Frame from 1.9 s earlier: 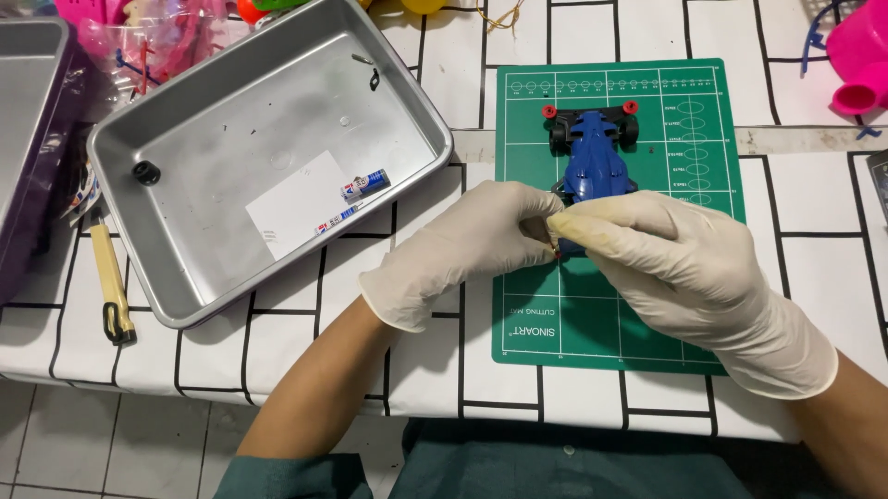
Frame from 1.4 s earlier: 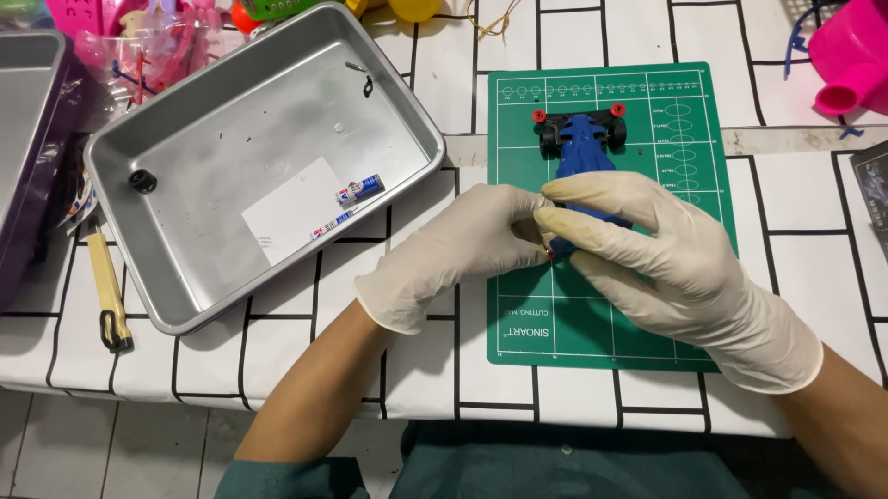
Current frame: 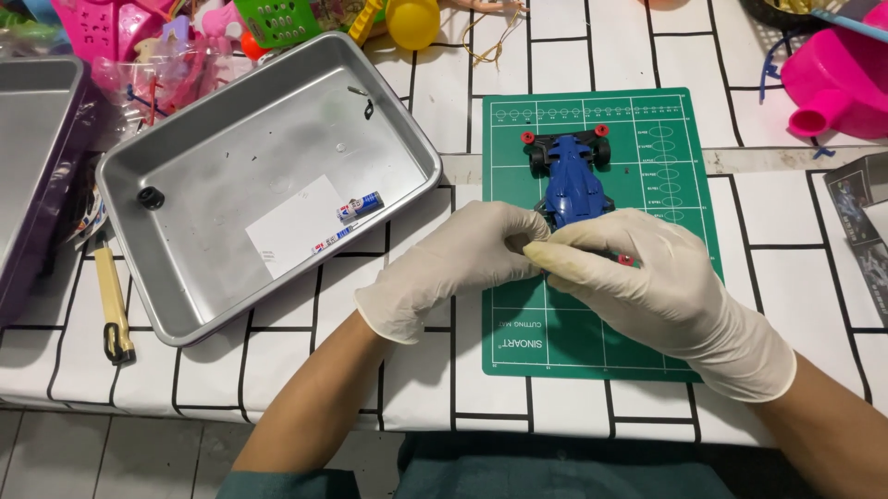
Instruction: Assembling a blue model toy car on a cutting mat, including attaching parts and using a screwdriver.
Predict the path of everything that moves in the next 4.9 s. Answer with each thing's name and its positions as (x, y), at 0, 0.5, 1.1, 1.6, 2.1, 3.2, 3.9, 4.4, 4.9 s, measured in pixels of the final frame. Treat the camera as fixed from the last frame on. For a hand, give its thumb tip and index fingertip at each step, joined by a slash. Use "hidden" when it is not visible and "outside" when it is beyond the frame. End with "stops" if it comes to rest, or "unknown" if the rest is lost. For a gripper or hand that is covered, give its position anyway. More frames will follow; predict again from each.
blue-handled screwdriver: hidden hidden (595, 234) (708, 191) (718, 183) (700, 205) (687, 200) (676, 212) (681, 207)
left hand: (537, 266)/(541, 265) (536, 266)/(540, 265) (543, 271)/(547, 264) (373, 145)/(388, 124) (245, 162)/(242, 156) (581, 223)/(585, 216) (573, 217)/(584, 217) (578, 219)/(585, 213) (583, 220)/(588, 212)
right hand: (552, 251)/(534, 247) (548, 266)/(546, 244) (580, 240)/(596, 191) (697, 204)/(742, 122) (704, 200)/(750, 122) (683, 213)/(740, 141) (678, 207)/(733, 143) (663, 221)/(695, 181) (674, 215)/(714, 158)

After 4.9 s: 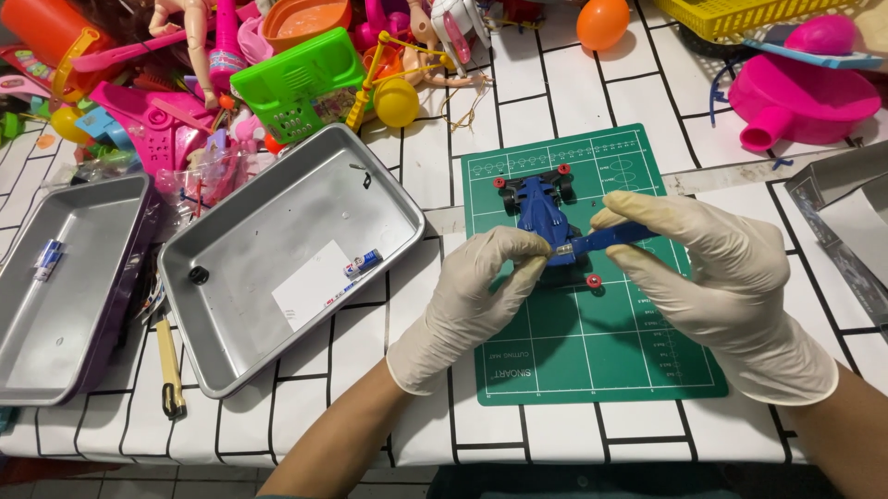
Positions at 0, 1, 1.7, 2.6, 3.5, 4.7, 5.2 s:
blue-handled screwdriver: (605, 238) (590, 122) (585, 130) (573, 136) (570, 141) (579, 131) (577, 132)
left hand: (539, 257)/(540, 250) (545, 262)/(548, 212) (550, 267)/(549, 214) stops
right hand: (604, 245)/(620, 196) (589, 117)/(590, 72) (583, 127)/(585, 88) (581, 127)/(574, 91) (575, 133)/(565, 100) (591, 124)/(579, 81) (584, 126)/(578, 74)

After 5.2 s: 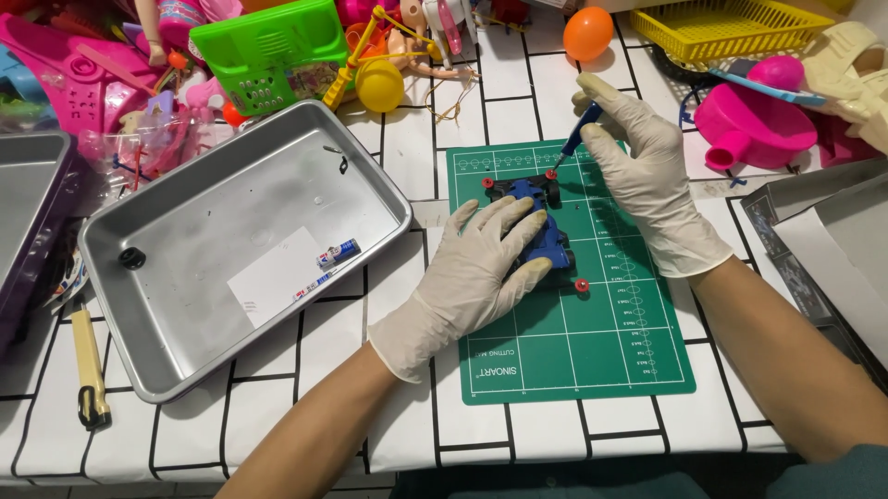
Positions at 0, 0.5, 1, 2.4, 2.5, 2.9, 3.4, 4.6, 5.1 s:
blue-handled screwdriver: (579, 133) (579, 138) (580, 140) (630, 116) (626, 118) (634, 117) (616, 147) (575, 183) (576, 182)
left hand: (547, 268)/(543, 215) (547, 266)/(543, 215) (548, 268)/(544, 218) (204, 170)/(209, 159) (188, 207)/(190, 198) (211, 218)/(216, 207) (516, 222)/(516, 201) (505, 219)/(506, 198) (505, 219)/(504, 196)
right hand: (585, 127)/(587, 75) (579, 129)/(579, 88) (578, 130)/(579, 88) (625, 124)/(653, 66) (619, 124)/(642, 66) (626, 123)/(650, 62) (610, 157)/(635, 80) (573, 193)/(582, 129) (577, 194)/(585, 126)

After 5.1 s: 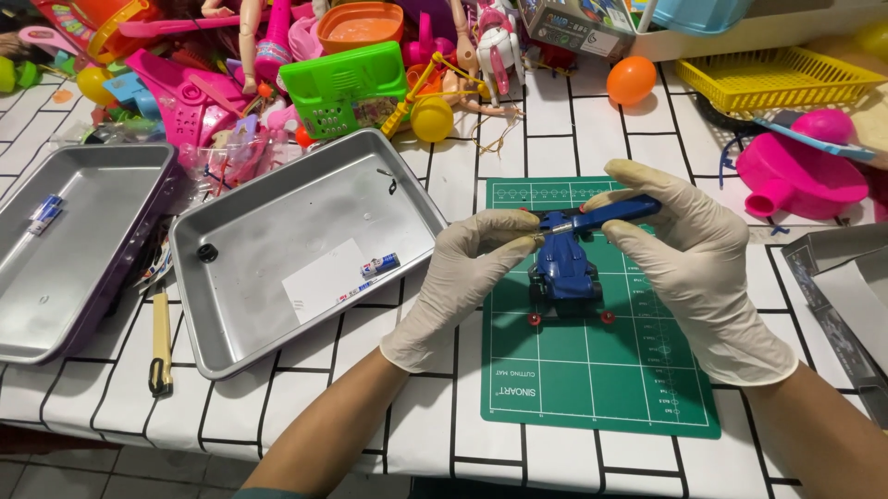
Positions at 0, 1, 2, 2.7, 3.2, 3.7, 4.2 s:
blue-handled screwdriver: (602, 216) (598, 220) (600, 234) (601, 226) (608, 211) (537, 162) (527, 172)
left hand: (535, 245)/(535, 225) (536, 248)/(537, 225) (538, 254)/(538, 228) (542, 257)/(537, 222) (523, 244)/(518, 206) (546, 262)/(509, 205) (552, 267)/(500, 193)
right hand: (603, 228)/(614, 166) (599, 231)/(609, 172) (592, 246)/(602, 192) (600, 234)/(615, 173) (611, 220)/(631, 155) (536, 167)/(536, 116) (529, 173)/(528, 132)

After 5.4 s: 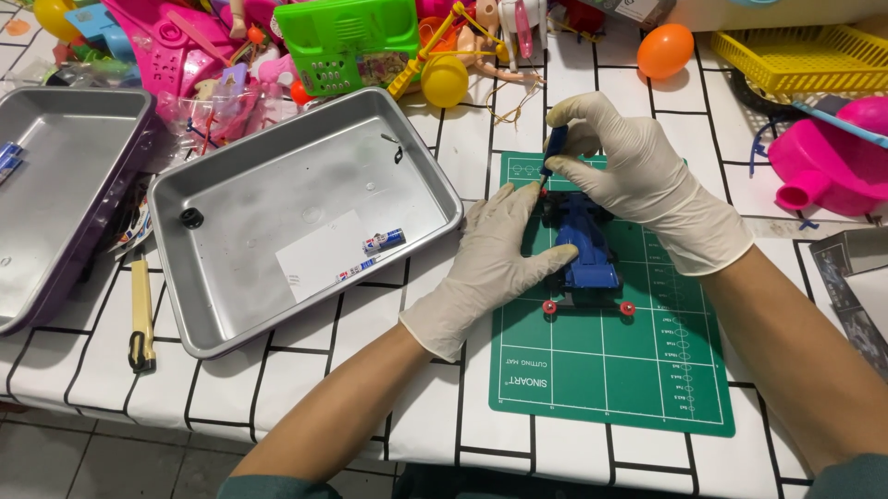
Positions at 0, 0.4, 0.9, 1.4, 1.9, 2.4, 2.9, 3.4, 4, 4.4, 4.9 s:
blue-handled screwdriver: (552, 151) (551, 154) (551, 156) (546, 165) (547, 168) (547, 168) (547, 167) (548, 165) stops
right hand: (551, 161)/(552, 120) (550, 164)/(547, 125) (551, 151)/(543, 124) (547, 159)/(526, 139) (543, 165)/(526, 139) (547, 163)/(529, 139) (548, 159)/(527, 140) (539, 164)/(524, 135) (544, 166)/(524, 139) stops

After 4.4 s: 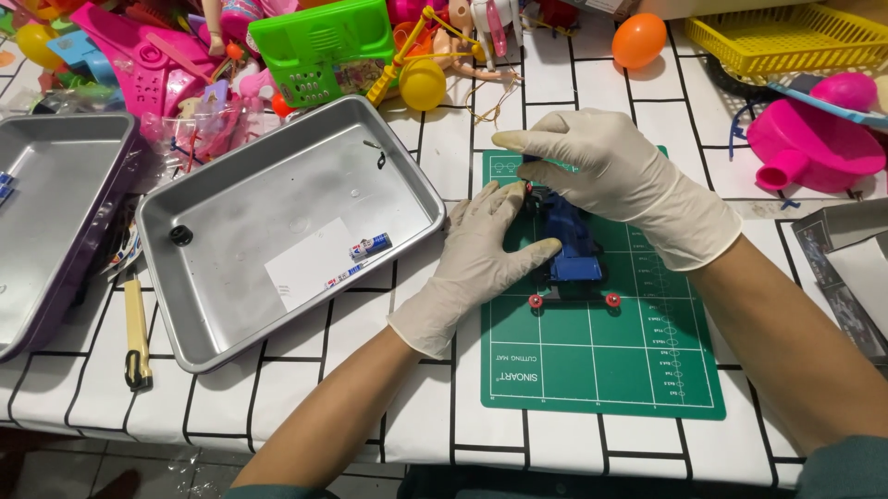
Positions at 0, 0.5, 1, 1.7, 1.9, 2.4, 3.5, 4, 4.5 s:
blue-handled screwdriver: (529, 161) (531, 161) (531, 160) (600, 105) (599, 114) (597, 144) (598, 139) (604, 134) (619, 134)
left hand: (562, 245)/(526, 185) (562, 244)/(524, 185) (563, 244)/(525, 187) (555, 239)/(513, 173) (558, 238)/(512, 175) (556, 246)/(529, 239) (551, 246)/(536, 248) stops
right hand: (522, 166)/(504, 138) (525, 164)/(505, 136) (526, 168)/(504, 134) (586, 115)/(587, 81) (608, 120)/(604, 95) (613, 153)/(609, 125) (624, 149)/(615, 136) (630, 145)/(621, 134) (622, 189)/(618, 194)

